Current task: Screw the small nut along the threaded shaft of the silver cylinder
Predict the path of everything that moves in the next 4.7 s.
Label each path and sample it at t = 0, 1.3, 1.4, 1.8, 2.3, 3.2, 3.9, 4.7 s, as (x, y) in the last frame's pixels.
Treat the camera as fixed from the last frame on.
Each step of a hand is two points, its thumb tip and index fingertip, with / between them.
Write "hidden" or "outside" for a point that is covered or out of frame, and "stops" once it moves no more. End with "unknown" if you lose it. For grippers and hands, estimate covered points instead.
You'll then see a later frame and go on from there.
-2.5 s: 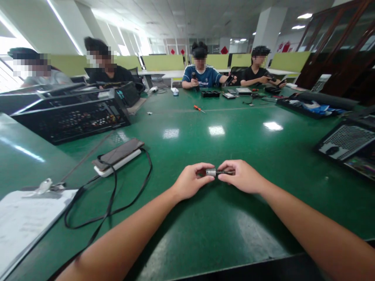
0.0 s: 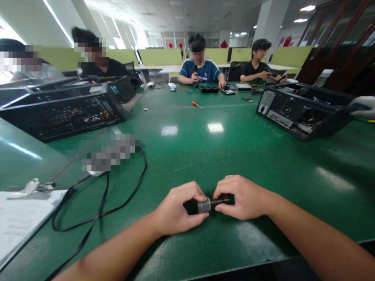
silver cylinder with threaded shaft: (204, 206) (203, 203) (202, 203) (202, 202) (201, 202) (200, 200) (194, 129) (199, 130)
small dark coiled nut: (217, 202) (221, 199) (222, 198) (224, 196) (226, 195) (232, 189) (223, 133) hidden
left hand: (207, 213)/(206, 205) (205, 211)/(203, 203) (205, 210)/(203, 202) (205, 209)/(203, 203) (204, 208)/(202, 202) (203, 206)/(201, 199) (199, 127)/(195, 126) (202, 132)/(199, 127)
right hand: (218, 209)/(216, 205) (224, 205)/(223, 202) (225, 204)/(223, 202) (226, 203)/(225, 200) (227, 201)/(226, 199) (233, 197)/(231, 194) (218, 136)/(219, 133) (214, 122)/(214, 121)

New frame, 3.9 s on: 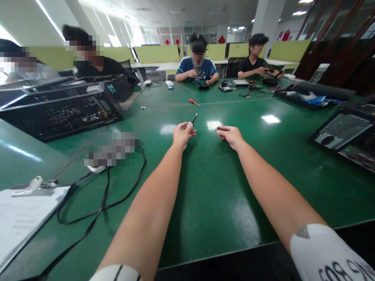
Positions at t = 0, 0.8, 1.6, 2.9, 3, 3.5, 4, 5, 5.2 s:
silver cylinder with threaded shaft: (190, 126) (196, 127) (193, 123) (204, 195) stops
small dark coiled nut: (219, 129) hidden hidden (217, 191) stops
left hand: (195, 124)/(191, 122) (199, 129)/(196, 124) (197, 125)/(192, 123) (210, 205)/(206, 196) (210, 204)/(206, 195) stops
right hand: (215, 132)/(215, 129) (211, 118)/(211, 117) (202, 125)/(204, 125) (216, 199)/(215, 194) (215, 198)/(215, 194) (216, 200)/(217, 196) (217, 198)/(218, 195) stops

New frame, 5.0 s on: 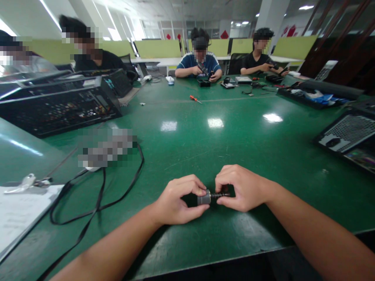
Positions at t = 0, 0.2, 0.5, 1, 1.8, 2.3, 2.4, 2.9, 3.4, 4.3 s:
small dark coiled nut: (219, 195) (219, 195) (219, 194) (221, 194) (222, 192) (222, 192) (222, 192) (223, 191) (225, 189) (228, 187)
left hand: (208, 207)/(205, 200) (208, 206)/(205, 200) (207, 206)/(204, 199) (207, 205)/(203, 199) (206, 204)/(203, 198) (206, 204)/(203, 198) (206, 204)/(203, 198) (206, 203)/(203, 197) (205, 200)/(202, 196) (203, 200)/(199, 195)
right hand: (219, 202)/(221, 198) (220, 202)/(221, 197) (220, 201)/(222, 198) (222, 200)/(224, 197) (224, 199)/(225, 195) (223, 199)/(225, 195) (223, 199)/(225, 195) (224, 197)/(225, 195) (225, 196)/(226, 193) (228, 194)/(229, 191)

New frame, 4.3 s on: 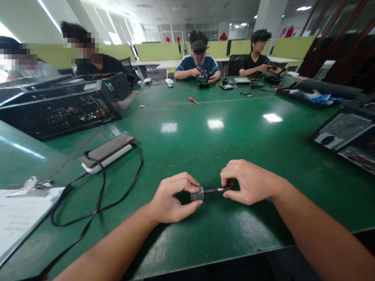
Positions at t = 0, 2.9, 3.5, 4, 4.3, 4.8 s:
silver cylinder with threaded shaft: (197, 194) (161, 234) (202, 191) (204, 191) (205, 193) (206, 194)
small dark coiled nut: (226, 188) (176, 228) (214, 187) (217, 188) stops
left hand: (201, 201)/(197, 196) (176, 231)/(169, 226) (207, 196)/(201, 193) (209, 197)/(202, 193) (210, 198)/(203, 194) (211, 200)/(204, 195)
right hand: (226, 195)/(227, 191) (169, 207)/(170, 192) (218, 198)/(211, 185) (217, 196)/(214, 190) (215, 194)/(214, 191) (217, 195)/(216, 192)

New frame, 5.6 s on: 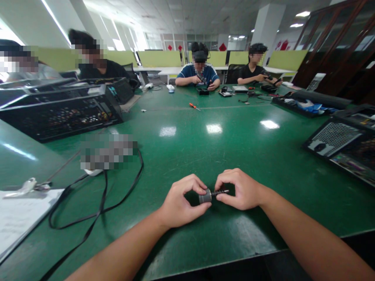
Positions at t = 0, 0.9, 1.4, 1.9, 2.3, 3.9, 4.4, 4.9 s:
silver cylinder with threaded shaft: (206, 197) (205, 196) (205, 197) (205, 196) (204, 196) hidden hidden (160, 252)
small dark coiled nut: (219, 192) (223, 192) (223, 191) (225, 190) (227, 189) hidden hidden (178, 252)
right hand: (218, 199)/(218, 196) (223, 198)/(223, 195) (225, 196)/(224, 194) (226, 195)/(225, 193) (227, 194)/(227, 192) (82, 264)/(88, 248) (62, 264)/(81, 241) (162, 208)/(175, 212)

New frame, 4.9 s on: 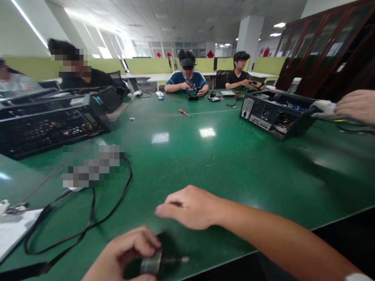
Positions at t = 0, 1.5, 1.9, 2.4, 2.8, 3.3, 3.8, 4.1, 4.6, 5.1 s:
silver cylinder with threaded shaft: (151, 264) (195, 199) (195, 198) (194, 197) (193, 197) stops
small dark coiled nut: (170, 261) (208, 194) (208, 193) (210, 193) (211, 191) (213, 190) (214, 189) (215, 188) (217, 187) (218, 186)
left hand: (159, 276)/(149, 265) (199, 204)/(194, 201) (199, 203)/(193, 201) (198, 203)/(193, 200) (198, 201)/(193, 199) stops
right hand: (151, 218)/(166, 220) (208, 199)/(207, 197) (210, 198)/(208, 196) (211, 198)/(210, 195) (211, 196)/(210, 194) (212, 195)/(211, 194) (213, 194)/(212, 192) (214, 193)/(212, 192) stops

